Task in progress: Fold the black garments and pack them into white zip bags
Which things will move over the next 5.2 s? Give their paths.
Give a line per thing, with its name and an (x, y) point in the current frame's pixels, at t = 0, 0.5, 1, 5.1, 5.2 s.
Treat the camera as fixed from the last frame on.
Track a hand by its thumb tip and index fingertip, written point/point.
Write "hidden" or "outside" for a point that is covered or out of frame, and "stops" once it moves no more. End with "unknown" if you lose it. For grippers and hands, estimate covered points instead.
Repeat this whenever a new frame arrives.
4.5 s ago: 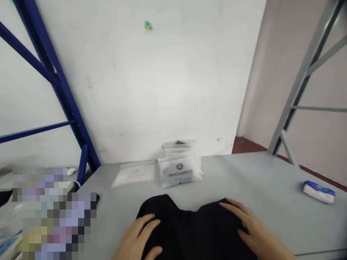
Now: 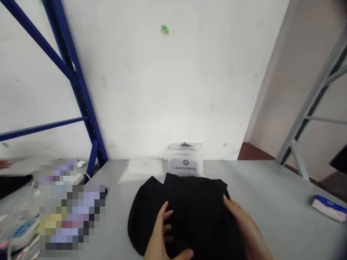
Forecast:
black garment: (196, 220) (193, 223) (190, 225) (174, 187) (174, 187)

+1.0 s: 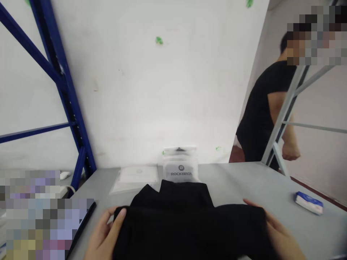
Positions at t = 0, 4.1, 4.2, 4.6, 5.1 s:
black garment: (191, 233) (172, 194) stops
white ROCKBROS zip bag: (181, 172) (182, 172) (180, 171) (153, 158) (158, 212)
right hand: (247, 211)/(243, 199) (181, 159)/(181, 156) (179, 157)/(180, 156) (170, 161)/(166, 165) (160, 192)/(159, 177)

